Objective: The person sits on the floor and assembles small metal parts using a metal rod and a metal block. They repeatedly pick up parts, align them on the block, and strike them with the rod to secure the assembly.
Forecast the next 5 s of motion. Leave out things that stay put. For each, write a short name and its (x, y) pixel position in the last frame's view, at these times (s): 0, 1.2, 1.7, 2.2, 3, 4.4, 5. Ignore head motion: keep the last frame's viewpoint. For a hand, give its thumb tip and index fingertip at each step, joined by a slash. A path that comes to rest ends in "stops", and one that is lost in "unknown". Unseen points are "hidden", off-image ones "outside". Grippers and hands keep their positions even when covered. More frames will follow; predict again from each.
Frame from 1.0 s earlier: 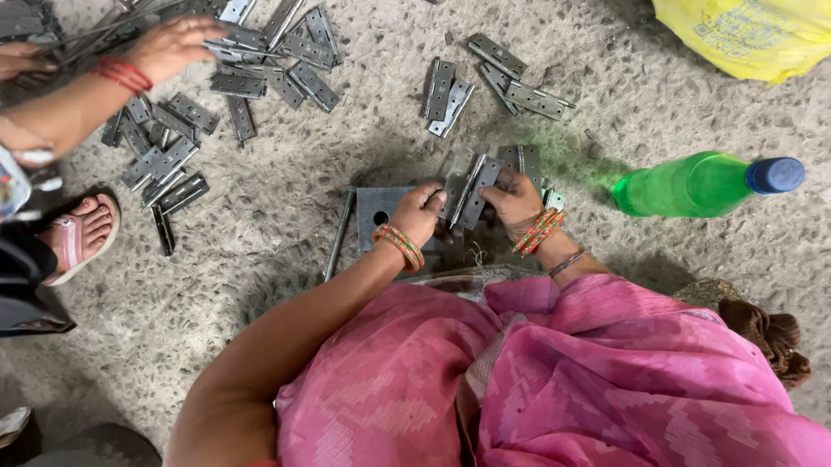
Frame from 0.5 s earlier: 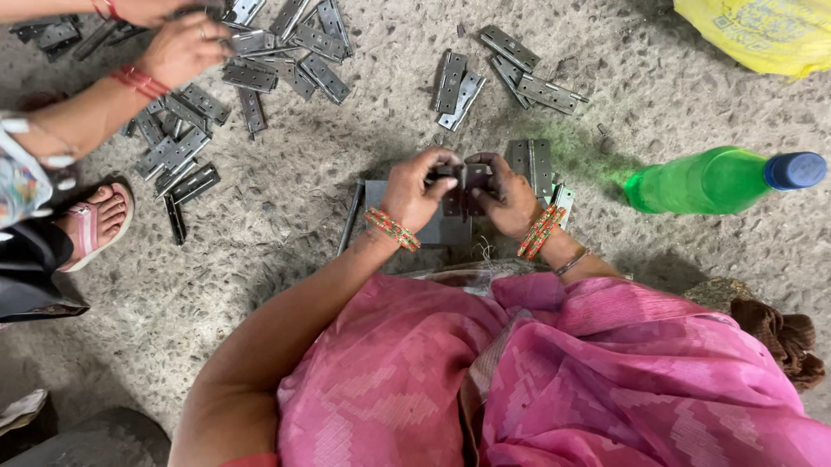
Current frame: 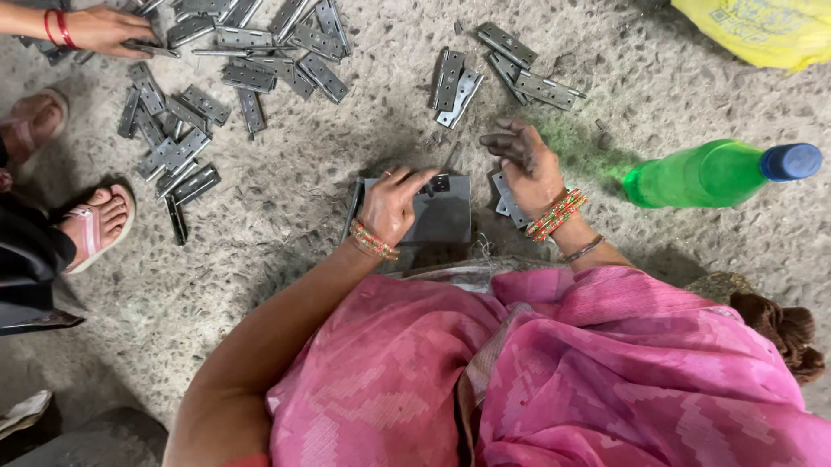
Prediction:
steel hinge: (435, 185) (523, 160) stops
dark steel hinge: (448, 79) (448, 79) (441, 90) (426, 107) (496, 162) (433, 193) (499, 180)
left hand: (403, 196)/(434, 169) (442, 95)/(444, 78) (440, 114)/(417, 90) (425, 106)/(411, 100) (472, 170)/(464, 168) (400, 199)/(421, 172) (437, 123)/(439, 110)
right hand: (509, 167)/(499, 123) (577, 127)/(588, 90) (558, 140)/(564, 106) (533, 155)/(529, 126) (501, 157)/(505, 140) (542, 141)/(532, 113) (579, 128)/(587, 100)

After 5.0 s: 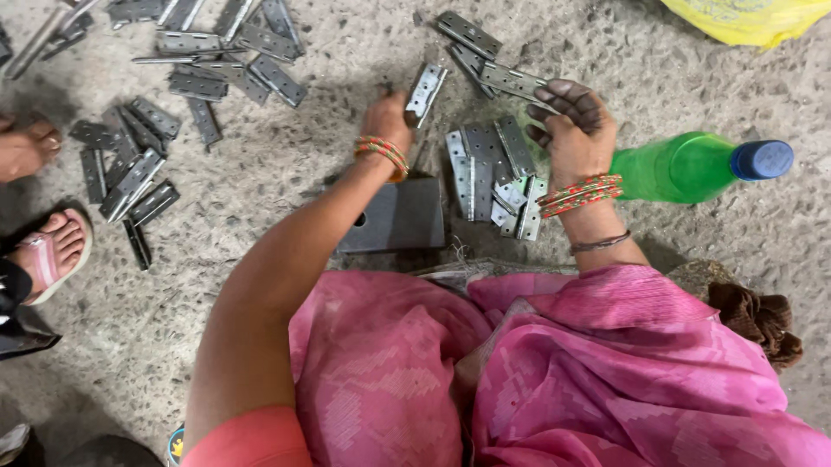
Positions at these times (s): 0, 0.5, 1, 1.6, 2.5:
shiny steel hinge: (425, 93) (429, 92) (448, 109) (476, 170) (481, 164)
left hand: (406, 117)/(406, 103) (424, 122)/(407, 98) (446, 136)/(439, 129) (419, 238)/(420, 231) (386, 249)/(395, 250)
right hand: (549, 117)/(555, 88) (526, 135)/(524, 108) (492, 145)/(491, 127) (483, 151)/(484, 147) (507, 130)/(509, 123)

